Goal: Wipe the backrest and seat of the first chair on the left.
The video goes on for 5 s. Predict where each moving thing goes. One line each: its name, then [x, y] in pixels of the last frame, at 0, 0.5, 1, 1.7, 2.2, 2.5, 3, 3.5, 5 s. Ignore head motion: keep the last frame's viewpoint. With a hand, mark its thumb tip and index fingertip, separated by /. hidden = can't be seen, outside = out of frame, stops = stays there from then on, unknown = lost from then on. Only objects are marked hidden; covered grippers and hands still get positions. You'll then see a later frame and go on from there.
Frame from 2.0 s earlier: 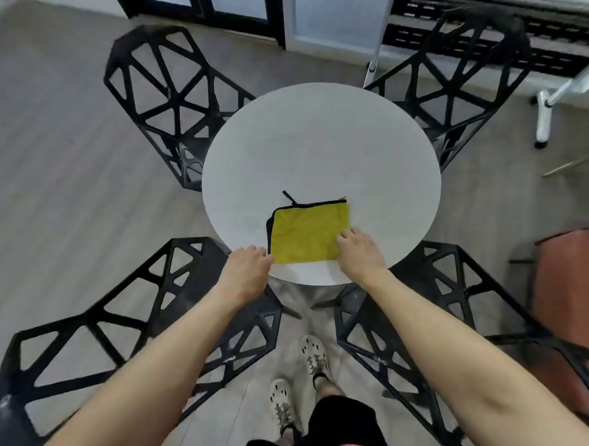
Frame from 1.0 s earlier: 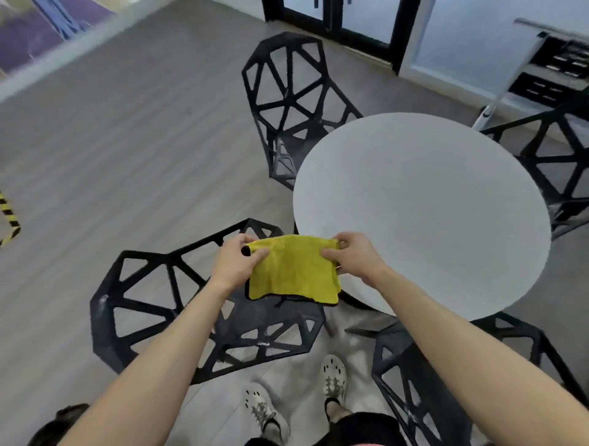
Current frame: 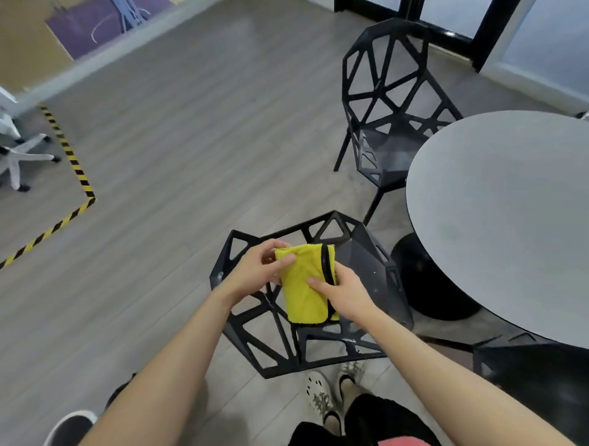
yellow cloth with black trim: [306, 282] [289, 285] [262, 237] [264, 252] [245, 251] [246, 269] [272, 232] [266, 263] [249, 295]
left hand: [295, 254]/[294, 251] [221, 230]/[222, 236] [230, 233]/[239, 250] [228, 232]/[239, 249] [228, 232]/[238, 249] [229, 232]/[240, 249] [226, 233]/[237, 251] [226, 233]/[238, 248] [228, 231]/[240, 246]
right hand: [310, 278]/[311, 268] [293, 278]/[295, 282] [259, 252]/[261, 238] [273, 262]/[269, 251] [256, 267]/[246, 250] [265, 282]/[251, 261] [278, 247]/[272, 233] [276, 279]/[265, 265] [259, 313]/[247, 289]

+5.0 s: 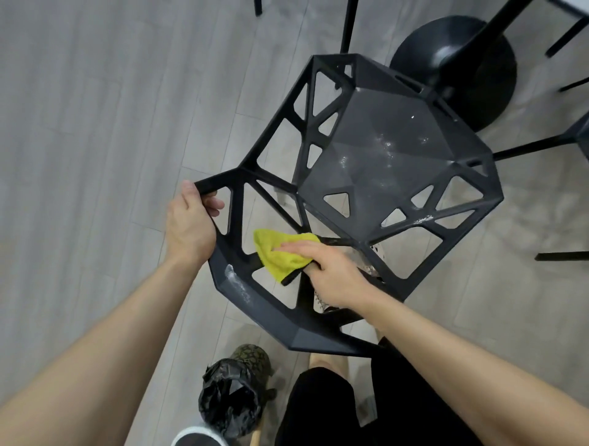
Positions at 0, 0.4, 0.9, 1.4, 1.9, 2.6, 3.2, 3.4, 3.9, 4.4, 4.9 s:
yellow cloth with black trim: [283, 253] [255, 260] [268, 306] [258, 297] [266, 284] [213, 166] [235, 197] [272, 255] [303, 200] [306, 152] [378, 94]
left hand: [184, 182]/[218, 194] [184, 182]/[221, 195] [191, 182]/[221, 198] [195, 182]/[222, 196] [188, 197]/[214, 211] [208, 251]/[229, 251] [205, 252]/[222, 243] [210, 255]/[223, 250] [228, 250]/[209, 258] [312, 145]/[304, 145] [279, 123]/[284, 142]
right hand: [315, 266]/[276, 248] [294, 283]/[244, 262] [314, 317]/[249, 313] [299, 301]/[232, 291] [307, 269]/[255, 260] [244, 182]/[219, 171] [267, 217]/[233, 201] [311, 244]/[268, 253] [310, 183]/[296, 171] [293, 196]/[313, 149] [377, 98]/[388, 93]

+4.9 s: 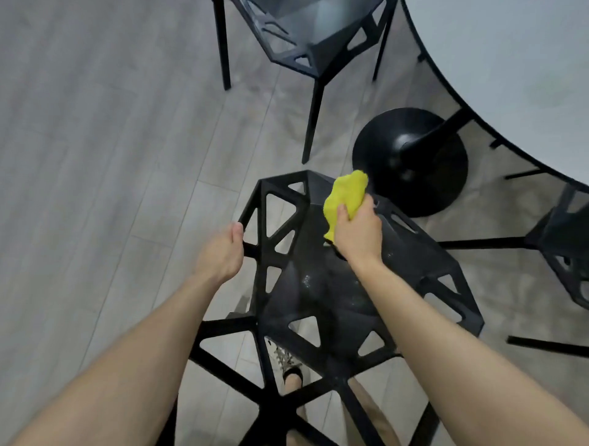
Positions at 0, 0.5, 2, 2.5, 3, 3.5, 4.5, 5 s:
yellow cloth with black trim: [344, 200] [299, 183] [295, 213] [292, 269] [291, 275] [300, 262] [286, 174] [269, 204]
left hand: [234, 223]/[241, 239] [234, 222]/[247, 232] [235, 218]/[246, 228] [235, 219]/[245, 230] [234, 218]/[244, 229] [230, 223]/[243, 230] [221, 238]/[220, 283] [220, 238]/[224, 281]
right hand: [344, 206]/[355, 199] [313, 210]/[294, 182] [303, 248]/[292, 210] [317, 289]/[288, 264] [315, 288]/[291, 269] [320, 275]/[307, 255] [298, 190]/[293, 169] [272, 214]/[267, 202]

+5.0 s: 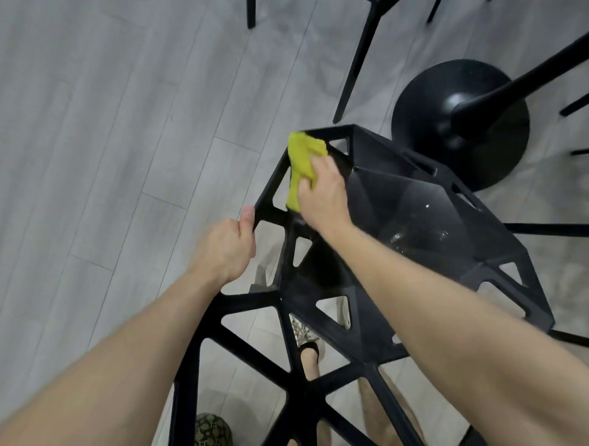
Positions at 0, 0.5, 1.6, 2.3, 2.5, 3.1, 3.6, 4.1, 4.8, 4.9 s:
yellow cloth with black trim: [306, 166] [295, 248] [307, 220] [280, 222] [368, 177] [340, 204] [255, 221] [213, 299] [265, 303] [266, 304]
left hand: [247, 203]/[250, 254] [246, 203]/[249, 254] [246, 203]/[252, 256] [240, 222]/[250, 250] [232, 223]/[246, 249] [233, 215]/[247, 245] [154, 340]/[158, 379] [152, 362]/[157, 405] [149, 370]/[159, 406] [150, 370]/[160, 402]
right hand: [310, 179]/[303, 164] [305, 279]/[288, 252] [312, 249]/[309, 218] [295, 249]/[276, 221] [391, 190]/[386, 158] [353, 217]/[351, 189] [257, 255]/[250, 212] [244, 325]/[207, 301] [287, 319]/[260, 298] [283, 309]/[262, 291]

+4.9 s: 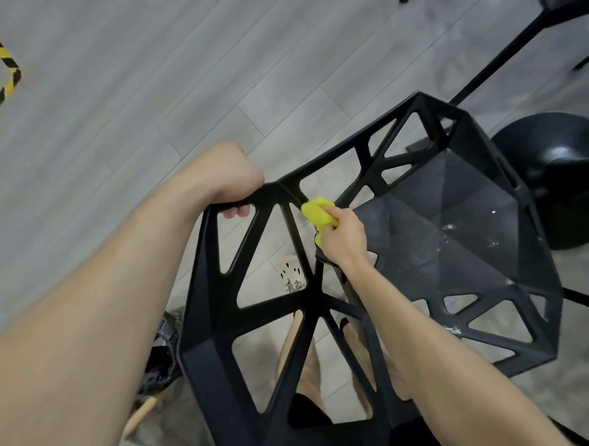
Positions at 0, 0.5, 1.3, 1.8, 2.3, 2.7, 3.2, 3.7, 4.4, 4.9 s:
yellow cloth with black trim: [319, 216] [288, 192] [301, 193] [369, 184] [337, 216] [435, 273] outside outside [486, 410] [442, 307]
left hand: [246, 188]/[246, 209] [250, 188]/[248, 212] [245, 187]/[246, 209] [244, 190]/[243, 215] [241, 189]/[243, 211] [255, 168]/[257, 157] [544, 359]/[520, 342] [515, 395]/[471, 352] [464, 397]/[463, 392] [426, 290]/[424, 267]
right hand: [331, 226]/[321, 206] [290, 201]/[281, 183] [311, 207]/[303, 187] [373, 223]/[364, 191] [343, 247]/[329, 225] [468, 295]/[436, 262] outside outside [514, 428]/[499, 391] [459, 305]/[469, 264]

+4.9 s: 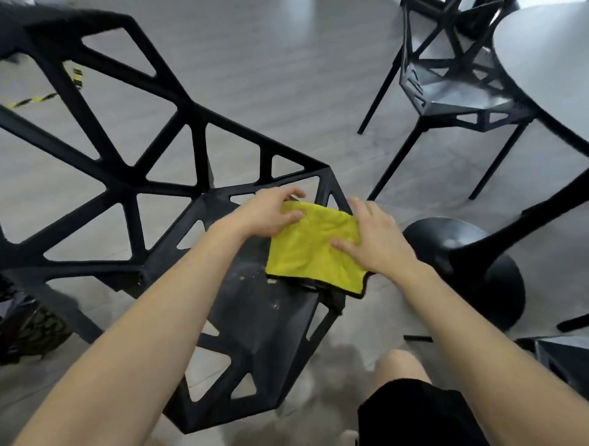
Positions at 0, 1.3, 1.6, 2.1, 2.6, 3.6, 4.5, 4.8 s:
yellow cloth with black trim: [316, 247] [316, 229] [313, 228] [272, 235] [273, 238] [235, 269] [216, 248] [189, 280]
black geometric lattice chair: [198, 244] [201, 250] [200, 251] [174, 225] [171, 220] stops
left hand: [301, 211]/[305, 198] [282, 329]/[263, 303] [284, 339]/[270, 310] [170, 317]/[149, 301] [170, 322]/[155, 304] [108, 336]/[95, 311] [105, 341]/[91, 311] [105, 340]/[89, 311]
right hand: [329, 242]/[342, 206] [288, 230]/[283, 207] [285, 231]/[279, 208] [250, 237]/[249, 213] [255, 237]/[252, 213] [210, 281]/[194, 257] [202, 257]/[181, 245] [171, 296]/[146, 281]

